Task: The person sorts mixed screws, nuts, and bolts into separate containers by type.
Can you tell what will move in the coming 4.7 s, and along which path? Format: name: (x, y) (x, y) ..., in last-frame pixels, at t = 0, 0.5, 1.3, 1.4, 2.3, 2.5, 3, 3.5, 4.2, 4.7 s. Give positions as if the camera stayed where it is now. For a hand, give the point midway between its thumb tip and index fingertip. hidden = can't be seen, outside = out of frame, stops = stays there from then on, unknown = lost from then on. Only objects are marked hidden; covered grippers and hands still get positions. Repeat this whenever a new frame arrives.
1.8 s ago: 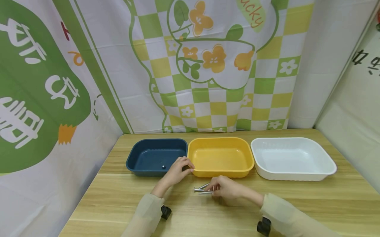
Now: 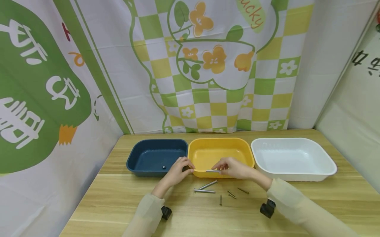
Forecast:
silver metal bolt: (213, 171) (213, 166) (214, 160) (213, 159) (217, 168) stops
right hand: (218, 171) (217, 165) (218, 159) (218, 159) (220, 153) (219, 153) (218, 157) (217, 161) (214, 168) (213, 176)

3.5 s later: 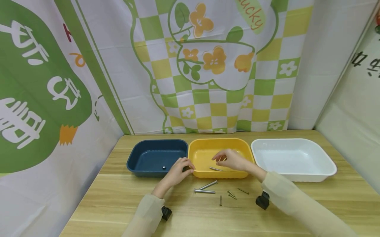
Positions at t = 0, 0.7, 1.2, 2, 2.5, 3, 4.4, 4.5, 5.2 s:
right hand: (217, 161) (214, 169) (213, 176) (210, 188) (209, 190) stops

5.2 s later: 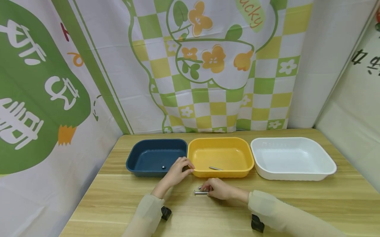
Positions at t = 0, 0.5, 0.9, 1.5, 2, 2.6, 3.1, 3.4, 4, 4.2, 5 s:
silver hex-head bolt: (202, 193) (202, 193) (203, 193) (205, 191) (206, 189) (207, 184) (210, 178) (212, 174) (213, 167) (214, 164) (216, 159)
right hand: (206, 192) (207, 192) (207, 192) (209, 190) (212, 188) (213, 184) (216, 177) (217, 173) (218, 166) (218, 164) (220, 159)

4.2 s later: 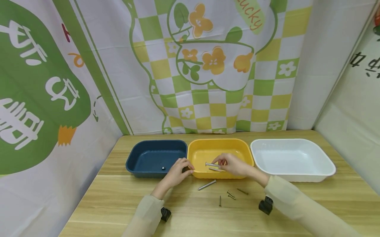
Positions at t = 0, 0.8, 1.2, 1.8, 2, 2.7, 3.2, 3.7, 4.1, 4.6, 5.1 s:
silver hex-head bolt: (214, 165) (216, 160) (217, 158) (221, 168) stops
right hand: (218, 165) (220, 160) (221, 158) (221, 158) (221, 159) (218, 164) (218, 169) (217, 175) (217, 180) (215, 184) (214, 185)

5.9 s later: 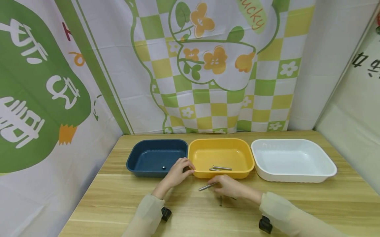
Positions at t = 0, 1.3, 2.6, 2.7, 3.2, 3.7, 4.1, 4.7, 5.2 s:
silver metal bolt: (207, 187) (209, 193) (213, 189) (213, 189) (215, 187) (217, 180) (218, 174) (221, 165) (222, 162)
right hand: (213, 186) (214, 191) (219, 188) (220, 187) (222, 186) (223, 179) (225, 173) (228, 165) (229, 161)

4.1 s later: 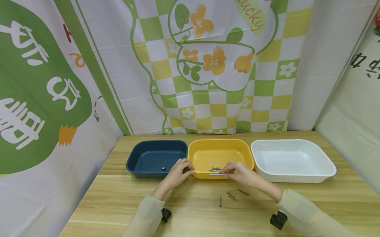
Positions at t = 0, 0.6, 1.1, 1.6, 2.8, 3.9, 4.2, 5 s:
silver metal bolt: (218, 174) (221, 166) (222, 162) (223, 160) (222, 163) stops
left hand: (197, 170) (197, 170) (197, 170) (197, 170) (203, 171) (225, 189) (226, 192) (224, 198)
right hand: (224, 174) (228, 165) (228, 162) (229, 159) (238, 158) (271, 166) (278, 168) (293, 171)

